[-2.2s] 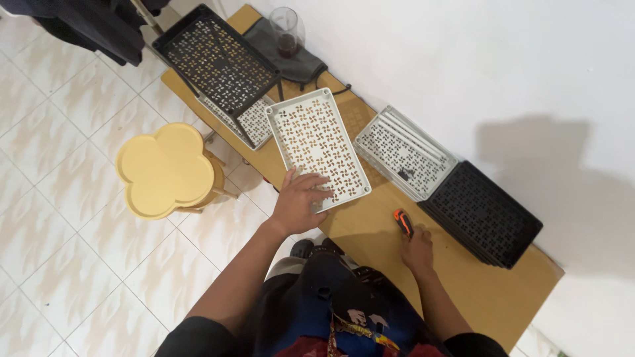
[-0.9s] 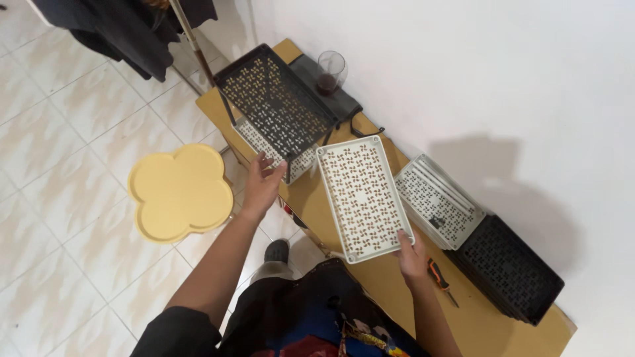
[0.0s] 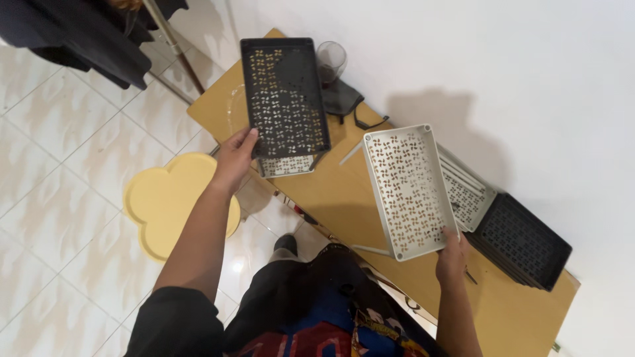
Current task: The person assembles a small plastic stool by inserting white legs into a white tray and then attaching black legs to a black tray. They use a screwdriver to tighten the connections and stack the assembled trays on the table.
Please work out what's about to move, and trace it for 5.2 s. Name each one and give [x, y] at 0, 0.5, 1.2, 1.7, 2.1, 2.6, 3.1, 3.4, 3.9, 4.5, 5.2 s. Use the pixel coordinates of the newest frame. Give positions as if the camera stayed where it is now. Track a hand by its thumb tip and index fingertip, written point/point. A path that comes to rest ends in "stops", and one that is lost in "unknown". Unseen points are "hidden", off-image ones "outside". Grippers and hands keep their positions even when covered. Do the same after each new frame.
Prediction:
white perforated tray with legs: [411, 191] [402, 181] [403, 179] [396, 172] stops
black and white two-tier rack: [285, 101] [290, 105] [288, 104] [281, 107] [283, 105] [282, 104] [286, 100] [291, 103] [297, 91] [262, 96] [278, 134]
left hand: [253, 132]/[260, 127] [251, 155]/[276, 148] [270, 157]/[281, 153] [284, 169]/[285, 155] [284, 167]/[286, 158] [268, 155]/[287, 162] [271, 159]/[285, 167] [271, 154]/[279, 153] [268, 116]/[264, 118] [257, 133]/[264, 133] [238, 136]/[229, 128]
right hand: [448, 230]/[441, 223] [434, 221]/[426, 219] [438, 211]/[455, 205] [266, 173]/[256, 158] [269, 166]/[258, 154] [271, 167]/[264, 157] [269, 169]/[262, 157] [307, 131]/[307, 124] [331, 115]/[331, 115] [316, 109]/[336, 90] [314, 85]/[310, 72]

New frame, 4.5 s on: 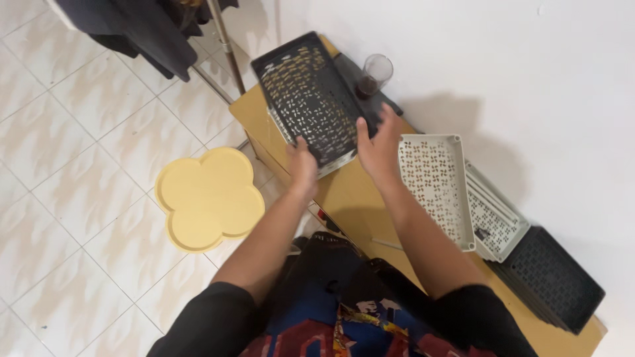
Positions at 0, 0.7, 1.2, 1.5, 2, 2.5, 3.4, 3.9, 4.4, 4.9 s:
white perforated tray with legs: [436, 190] [436, 190] [436, 190] [436, 190] [436, 190] [425, 191] [333, 116] [329, 105] [325, 111] [325, 111]
black and white two-tier rack: [309, 102] [320, 141] [319, 117] [322, 114] [319, 115] [289, 81] [274, 54] [274, 68] stops
left hand: [298, 139]/[303, 139] [282, 141]/[273, 131] [295, 133]/[288, 129] [293, 132]/[289, 122] [289, 127]/[286, 121] [265, 67]/[247, 52] [272, 112]/[270, 96] [281, 135]/[280, 115] [304, 161]/[305, 148] [388, 248]/[384, 238]
right hand: [362, 121]/[386, 105] [362, 96]/[359, 83] [351, 119]/[353, 132] [351, 120]/[353, 131] [344, 120]/[346, 119] [454, 205]/[467, 198] [339, 151]/[346, 151] [328, 143]/[337, 140] [340, 193]/[343, 180] [400, 267]/[398, 262]

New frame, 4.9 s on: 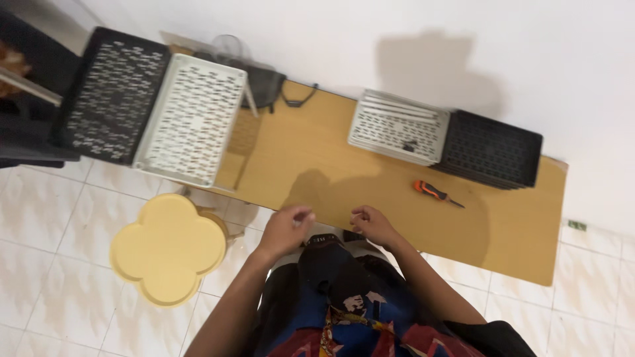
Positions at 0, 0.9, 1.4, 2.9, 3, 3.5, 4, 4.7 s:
black perforated tray: [493, 148] [493, 148] [493, 148] [349, 188] [344, 190] [342, 194] [348, 184] [363, 189]
black plastic leg: hidden hidden hidden hidden hidden hidden [533, 150] [458, 215]
left hand: [314, 216]/[310, 208] outside unknown
right hand: [354, 218]/[353, 213] [461, 223]/[457, 218] [496, 196]/[516, 179] [500, 190]/[501, 181] [513, 178]/[514, 169] [516, 168]/[511, 162] [533, 159]/[538, 149] [443, 233]/[438, 199]

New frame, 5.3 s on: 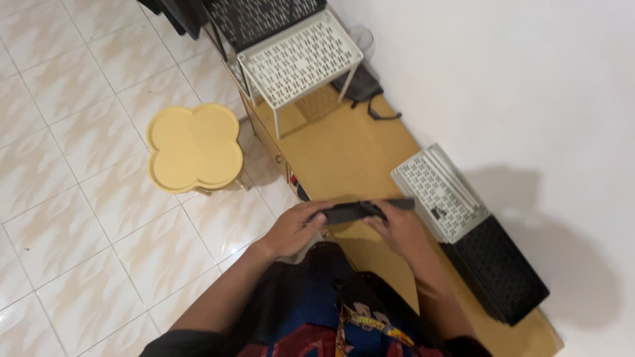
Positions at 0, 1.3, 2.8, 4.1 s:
black perforated tray: [355, 211] [343, 201] [335, 183] [366, 186]
left hand: [323, 222]/[324, 200] [329, 165]/[337, 158] [369, 221]/[368, 199] [366, 218]/[388, 183]
right hand: [364, 222]/[371, 200] [381, 230]/[378, 204] [375, 225]/[386, 225] [374, 223]/[383, 239]

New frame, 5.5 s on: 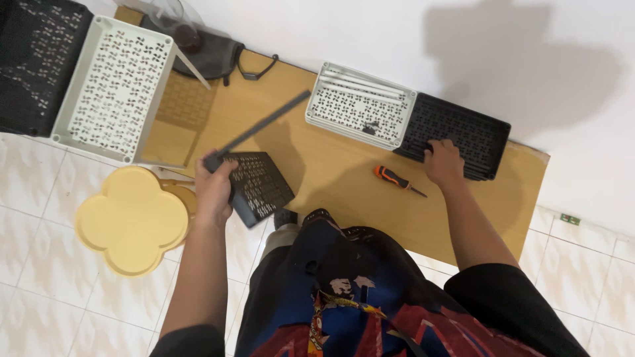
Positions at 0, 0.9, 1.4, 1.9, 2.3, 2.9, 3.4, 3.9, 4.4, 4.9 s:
black perforated tray: [254, 185] [255, 173] [237, 192] [256, 187] [243, 193] [241, 229] [241, 211] [250, 207] [243, 204] [260, 200]
black plastic leg: [266, 121] [307, 116] [272, 114] [321, 118] [309, 141] [304, 171] [297, 156] [303, 167] [292, 168] [312, 169]
black plastic leg: hidden [364, 178] [297, 191] [292, 195] [296, 195] [299, 201] [315, 196] [312, 210] [319, 201] [321, 210]
left hand: [233, 163]/[217, 149] [267, 195]/[254, 186] [247, 188]/[238, 182] [227, 183]/[242, 175] [244, 193]/[240, 187] [245, 195]/[236, 195] [241, 192]/[243, 194] [267, 209]/[258, 212] [262, 193]/[252, 198] [282, 204]/[267, 202]
right hand: [427, 152]/[430, 143] [356, 182]/[347, 164] [303, 200]/[287, 179] [301, 205]/[280, 184] [304, 207]/[281, 185] [296, 213]/[277, 194] [276, 205]/[283, 194] [282, 218]/[300, 216] [277, 202]/[288, 195] [287, 207]/[305, 212]

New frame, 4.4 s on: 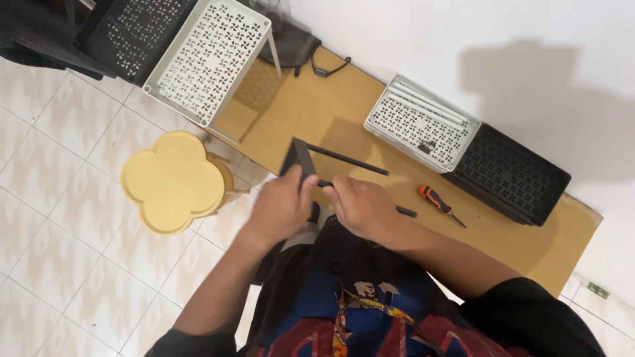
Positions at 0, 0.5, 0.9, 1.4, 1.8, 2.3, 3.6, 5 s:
black perforated tray: [295, 183] [313, 183] [323, 163] [325, 181] [341, 164] [310, 182] [300, 202] [271, 200]
black plastic leg: [348, 160] [369, 163] [388, 134] [384, 163] [371, 183] [357, 205] [356, 202] [313, 201]
black plastic leg: [365, 197] [367, 205] [387, 190] [374, 212] [412, 168] [387, 184] [363, 154] [334, 145]
black plastic leg: hidden hidden hidden hidden hidden hidden [479, 152] [332, 204]
left hand: [315, 177]/[303, 180] [334, 190]/[318, 187] [324, 178]/[317, 177] [337, 186]/[328, 191] [319, 213]/[311, 198] [293, 208]/[291, 198] [296, 202]/[297, 191] [249, 180]/[264, 176]
right hand: [326, 189]/[336, 185] [336, 195]/[349, 204] [347, 181]/[356, 177] [340, 207]/[350, 209] [391, 158]/[390, 165] [420, 174]/[420, 177] [475, 158]/[483, 148] [358, 221]/[346, 199]

